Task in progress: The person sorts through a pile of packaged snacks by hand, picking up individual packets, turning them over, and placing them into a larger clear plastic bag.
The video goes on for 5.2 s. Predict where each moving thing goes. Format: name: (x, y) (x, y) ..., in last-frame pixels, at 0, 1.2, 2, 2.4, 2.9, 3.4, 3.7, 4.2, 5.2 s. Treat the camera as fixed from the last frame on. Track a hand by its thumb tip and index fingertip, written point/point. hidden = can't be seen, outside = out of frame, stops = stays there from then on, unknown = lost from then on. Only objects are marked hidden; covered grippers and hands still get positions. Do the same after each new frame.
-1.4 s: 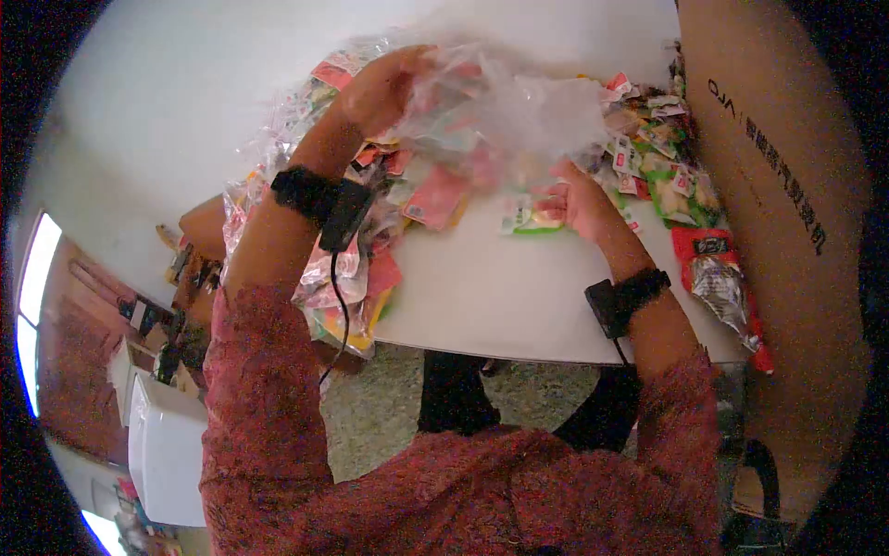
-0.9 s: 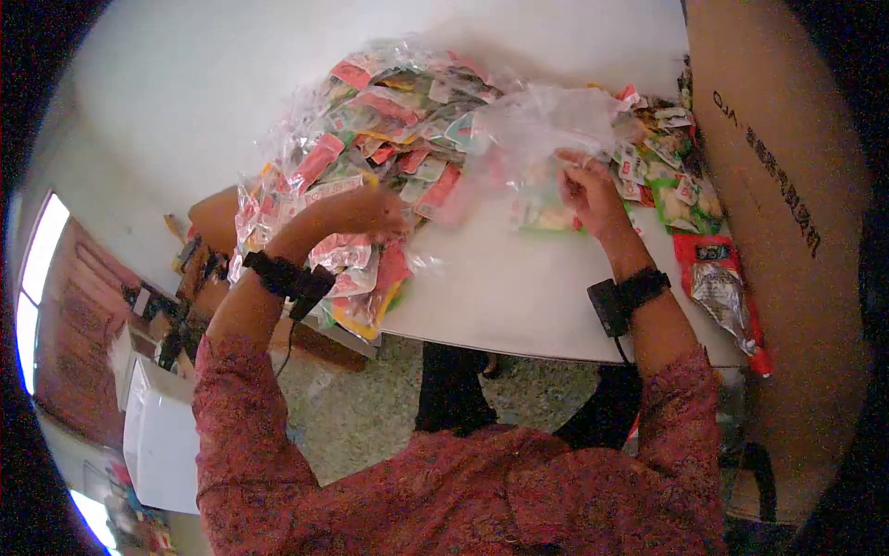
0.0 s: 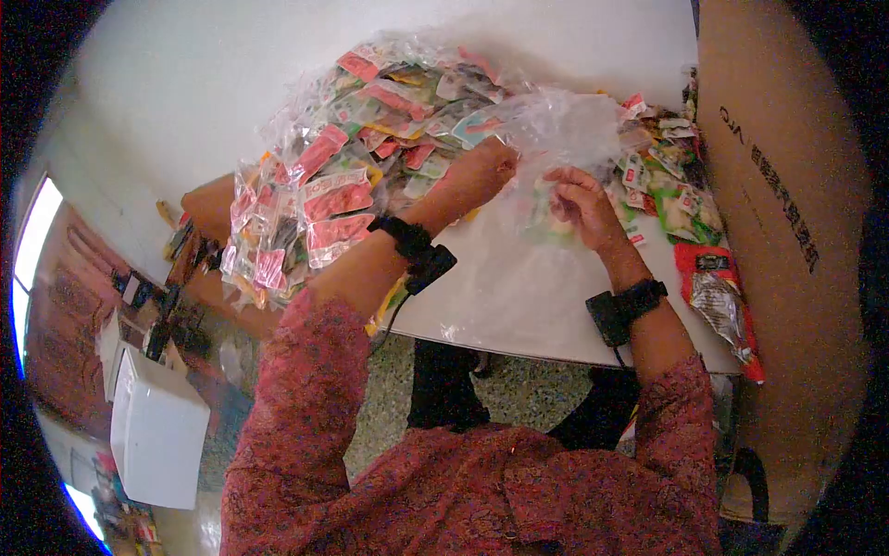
clear plastic bag: (507, 257) (535, 277) (525, 281) (536, 283) (533, 277) (554, 264) (514, 204) (499, 278) (547, 310)
left hand: (511, 169)/(507, 167) (536, 186)/(531, 187) (532, 189)/(527, 197) (532, 189)/(530, 192) (538, 201)/(540, 202) (506, 170)/(510, 173) (469, 150)/(464, 161) (529, 192)/(523, 187) (585, 234)/(575, 236)
right hand: (564, 182)/(549, 178) (559, 183)/(551, 175) (556, 180)/(550, 183) (561, 182)/(558, 181) (545, 196)/(547, 183) (560, 183)/(557, 175) (556, 204)/(554, 199) (559, 210)/(538, 191) (607, 227)/(624, 209)

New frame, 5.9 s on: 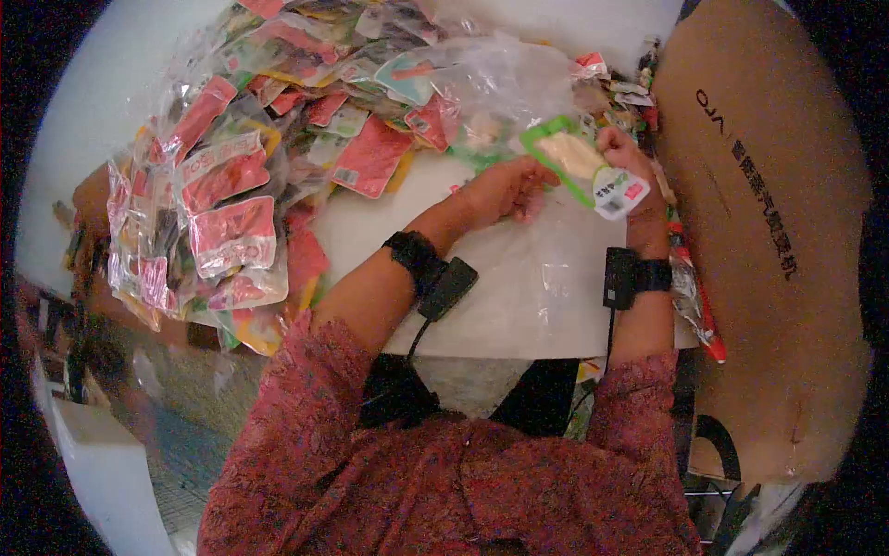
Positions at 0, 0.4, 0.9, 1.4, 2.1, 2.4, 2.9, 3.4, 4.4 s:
light green snack packet with white top: (583, 167) (582, 188) (569, 138) (566, 182) (551, 191) (552, 195) (552, 195) (561, 179) (552, 179)
left hand: (545, 174)/(549, 191) (545, 179)/(555, 180) (558, 185)/(551, 199) (550, 173)/(553, 183) (534, 158)/(539, 168) (538, 162)/(547, 165) (537, 163)/(547, 164) (553, 213)/(546, 207) (557, 218)/(558, 207)
right hand: (609, 154)/(600, 147) (611, 158)/(597, 155) (584, 138)/(573, 132) (573, 141)/(563, 143) (570, 138)/(555, 138) (568, 142)/(554, 146) (568, 141)/(552, 145) (587, 131)/(566, 133) (576, 150)/(558, 143)

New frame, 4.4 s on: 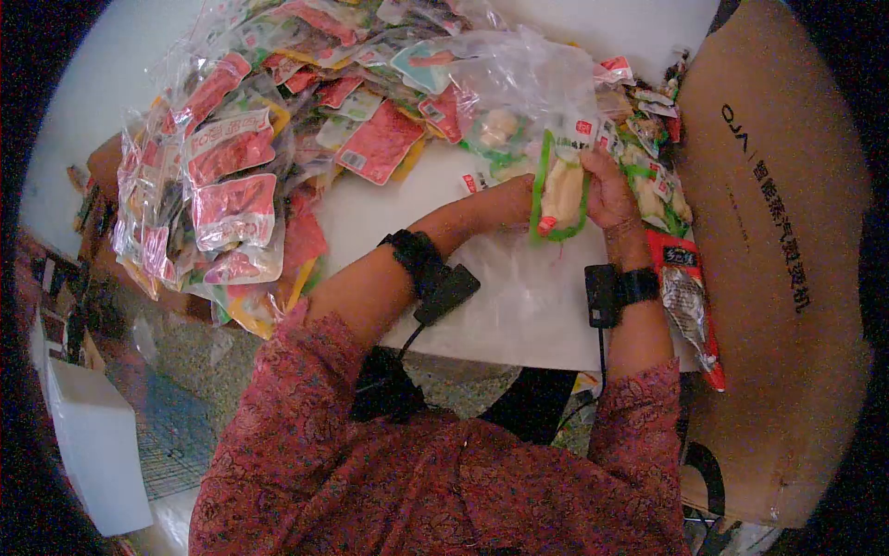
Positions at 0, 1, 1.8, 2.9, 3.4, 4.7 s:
clear plastic bag: (514, 282) (527, 283) (524, 284) (521, 276) (496, 279) (522, 322)
light green snack packet with white top: (564, 181) (572, 197) (573, 200) (578, 162) (478, 285) (515, 320)
left hand: (566, 222)/(568, 211) (555, 182)/(553, 193) (560, 191)/(563, 196) (543, 190)/(541, 189) (543, 170)/(537, 164) (560, 242)/(558, 234)
right hand: (592, 153)/(574, 145) (591, 150)/(577, 151) (593, 150)/(579, 149) (615, 137)/(605, 131) (546, 202)/(532, 191) (527, 133)/(534, 121)

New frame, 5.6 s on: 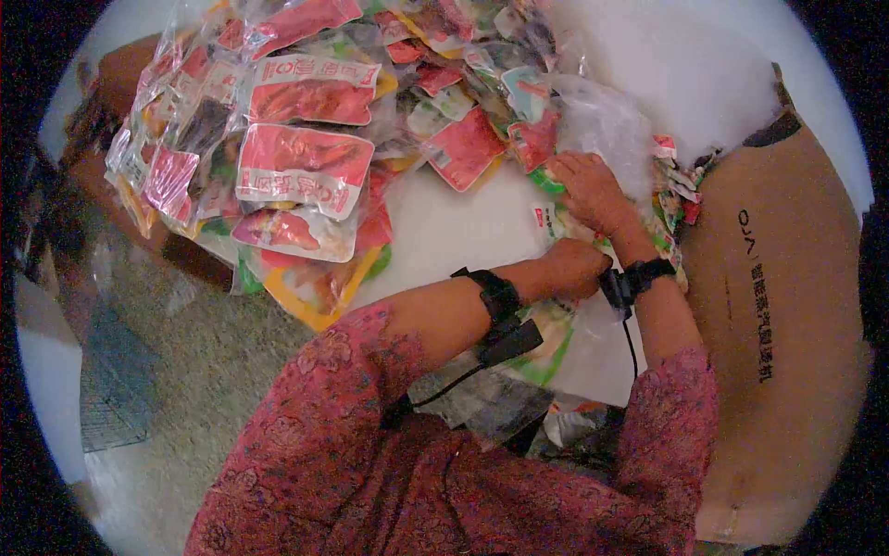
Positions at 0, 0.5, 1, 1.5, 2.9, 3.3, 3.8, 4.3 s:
clear plastic bag: (535, 347) (537, 328) (540, 316) (532, 321) (536, 326) stops
light green snack packet with white top: (545, 341) (537, 328) (542, 318) (538, 316) (541, 319) stops
dark green snack packet with lumpy contents: (556, 181) (639, 219) (610, 207) (604, 218) (604, 243) stops
left hand: (592, 283)/(595, 275) (611, 240)/(610, 237) (594, 193)/(589, 207) (595, 196)/(589, 211) (610, 204)/(605, 216) (610, 205)/(609, 219) stops
right hand: (569, 189)/(552, 161) (673, 207)/(659, 195) (613, 227)/(631, 203) (621, 219)/(609, 205) (625, 215)/(611, 207) stops

